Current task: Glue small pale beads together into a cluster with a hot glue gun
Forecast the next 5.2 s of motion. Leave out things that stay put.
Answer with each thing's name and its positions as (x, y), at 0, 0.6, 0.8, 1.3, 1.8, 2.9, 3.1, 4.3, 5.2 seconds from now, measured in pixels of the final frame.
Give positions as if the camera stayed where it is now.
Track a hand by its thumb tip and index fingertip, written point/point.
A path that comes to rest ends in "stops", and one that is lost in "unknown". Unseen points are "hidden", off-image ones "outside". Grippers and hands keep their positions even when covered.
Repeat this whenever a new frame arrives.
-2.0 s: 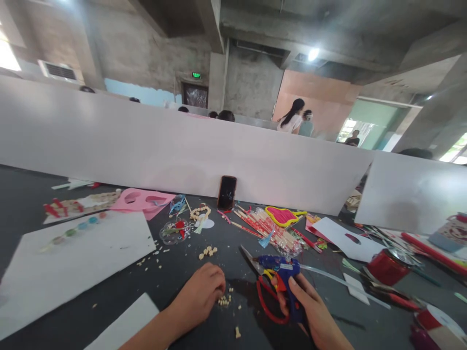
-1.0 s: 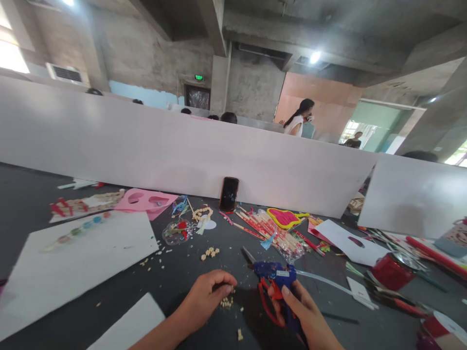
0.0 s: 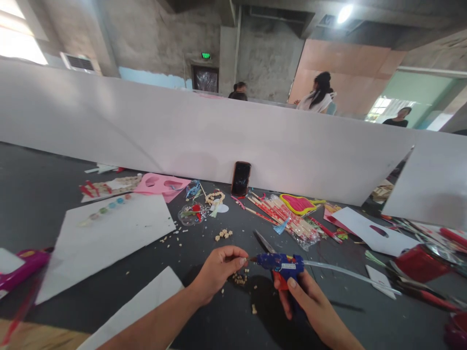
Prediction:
blue hot glue gun: (287, 267) (287, 267) (287, 267) (287, 268) (288, 267) (300, 263) (318, 257) (316, 269) (316, 269)
small pale bead cluster: (254, 309) (254, 309) (254, 309) (254, 309) (254, 309) (254, 309) (254, 309) (259, 283) (257, 277)
small pale bead: (247, 260) (247, 260) (246, 260) (246, 260) (247, 261) (243, 258) (242, 257) (247, 267) (253, 276)
left hand: (248, 258)/(248, 257) (248, 258)/(248, 258) (248, 258)/(246, 257) (248, 259)/(246, 259) (248, 259)/(246, 259) (245, 257)/(243, 256) (244, 256)/(243, 255) (250, 266)/(247, 265) (252, 276)/(253, 277)
right hand: (288, 277)/(280, 280) (288, 277)/(280, 280) (287, 277)/(280, 280) (287, 277)/(282, 282) (287, 278)/(283, 281) (304, 261)/(293, 267) (316, 251)/(311, 262) (259, 285)/(256, 285) (257, 275)/(254, 274)

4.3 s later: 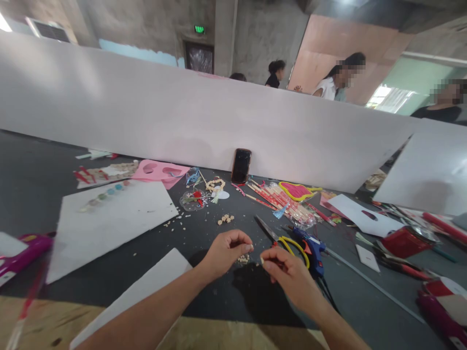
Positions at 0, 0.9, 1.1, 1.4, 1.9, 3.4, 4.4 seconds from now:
small pale bead: (252, 247) (257, 255) (256, 255) (255, 254) (257, 253) (258, 255) (259, 256)
left hand: (254, 246)/(251, 246) (256, 254)/(257, 256) (256, 254)/(257, 255) (255, 255)/(255, 251) (258, 250)/(258, 258) (260, 254)/(260, 262) (261, 256)/(259, 263)
right hand: (263, 262)/(259, 262) (261, 254)/(257, 253) (260, 255)/(258, 254) (259, 255)/(256, 254) (261, 257)/(257, 256) stops

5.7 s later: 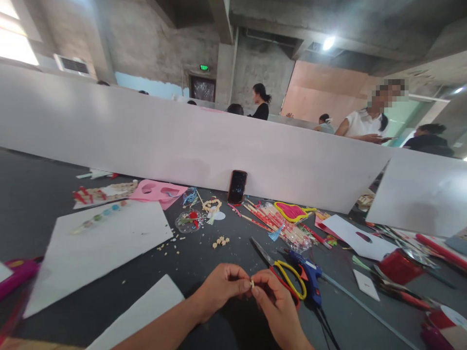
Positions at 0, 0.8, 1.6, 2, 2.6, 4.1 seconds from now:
small pale bead cluster: (252, 283) (252, 285) (248, 304) (246, 314) stops
left hand: (253, 283)/(251, 288) (254, 284)/(252, 291) (234, 250)/(235, 248) (234, 251)/(235, 248) (247, 276)/(247, 274) (252, 287)/(252, 295)
right hand: (254, 286)/(251, 285) (253, 287)/(250, 287) (249, 321)/(240, 318) (267, 296)/(259, 295) (258, 282)/(253, 287) (254, 293)/(253, 297)

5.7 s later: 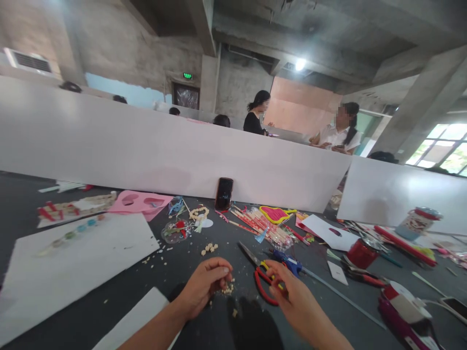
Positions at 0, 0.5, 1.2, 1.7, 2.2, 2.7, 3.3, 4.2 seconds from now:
blue hot glue gun: (290, 265) (290, 265) (289, 265) (305, 264) (305, 248) (268, 258) (262, 262) (262, 260)
left hand: (230, 269)/(232, 270) (229, 267)/(230, 268) (231, 268)/(231, 268) (232, 270)/(231, 269) (233, 271)/(232, 271) (228, 261)/(227, 259) stops
right hand: (275, 284)/(266, 267) (306, 296)/(305, 285) (292, 273)/(295, 279) (302, 273)/(301, 271) (304, 255)/(297, 251) (268, 264)/(263, 261) (263, 269)/(257, 267) (261, 269)/(258, 273)

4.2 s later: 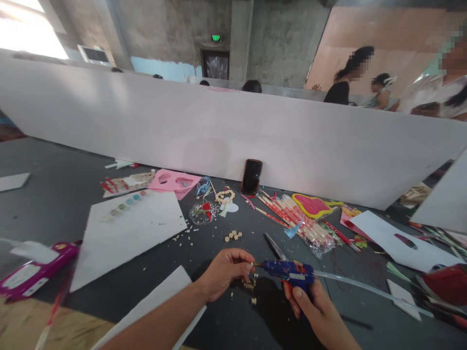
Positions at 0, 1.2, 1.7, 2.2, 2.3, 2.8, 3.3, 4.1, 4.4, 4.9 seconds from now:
blue hot glue gun: (296, 275) (296, 276) (301, 271) (334, 271) (334, 278) (334, 287) stops
small pale bead cluster: (254, 300) (254, 300) (254, 300) (254, 300) (254, 300) (254, 300) (255, 296) (267, 281) (264, 282) (260, 281)
small pale bead: (252, 264) (253, 264) (253, 265) (249, 260) (250, 261) (250, 263) (250, 264) (255, 275) stops
left hand: (253, 266)/(253, 263) (254, 265)/(253, 261) (254, 265)/(254, 262) (250, 261)/(251, 257) (250, 262)/(251, 257) (251, 264)/(252, 259) (251, 263)/(252, 259) (257, 277)/(259, 273) (257, 276)/(259, 270) (258, 282)/(260, 271)
right hand: (293, 285)/(288, 286) (293, 285)/(289, 286) (300, 278)/(293, 281) (334, 264)/(328, 274) (335, 269)/(331, 283) (287, 307)/(279, 296) (255, 301)/(249, 302) (265, 284)/(263, 278) (263, 288)/(261, 279) (262, 290)/(259, 279)

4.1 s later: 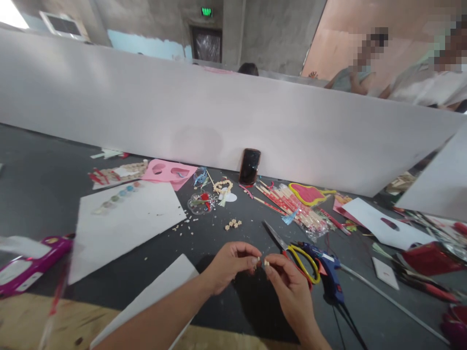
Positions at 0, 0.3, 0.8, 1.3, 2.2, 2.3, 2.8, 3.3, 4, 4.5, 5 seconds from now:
small pale bead cluster: (266, 263) (263, 265) (260, 264) (262, 266) (261, 268) (262, 267) (262, 270) (262, 271) (262, 276) (259, 282) (261, 281)
small pale bead: (258, 259) (259, 258) (260, 260) (261, 260) (262, 261) (262, 260) (262, 263) (263, 262) (264, 268) (265, 275) (265, 276)
left hand: (261, 261)/(261, 257) (260, 260)/(261, 254) (262, 265)/(263, 256) (262, 268)/(263, 257) (263, 268)/(264, 256) (263, 268)/(264, 256) (265, 272)/(265, 259) (265, 272)/(265, 258) (263, 278)/(268, 265) (261, 284)/(269, 273) (261, 284)/(270, 273)
right hand: (268, 266)/(265, 261) (266, 270)/(263, 263) (264, 272)/(261, 262) (262, 272)/(262, 262) (274, 260)/(268, 257) (274, 260)/(268, 258) (275, 259)/(267, 257) (276, 259)/(269, 259) (270, 268)/(266, 260) (269, 275)/(264, 272) (270, 272)/(264, 273)

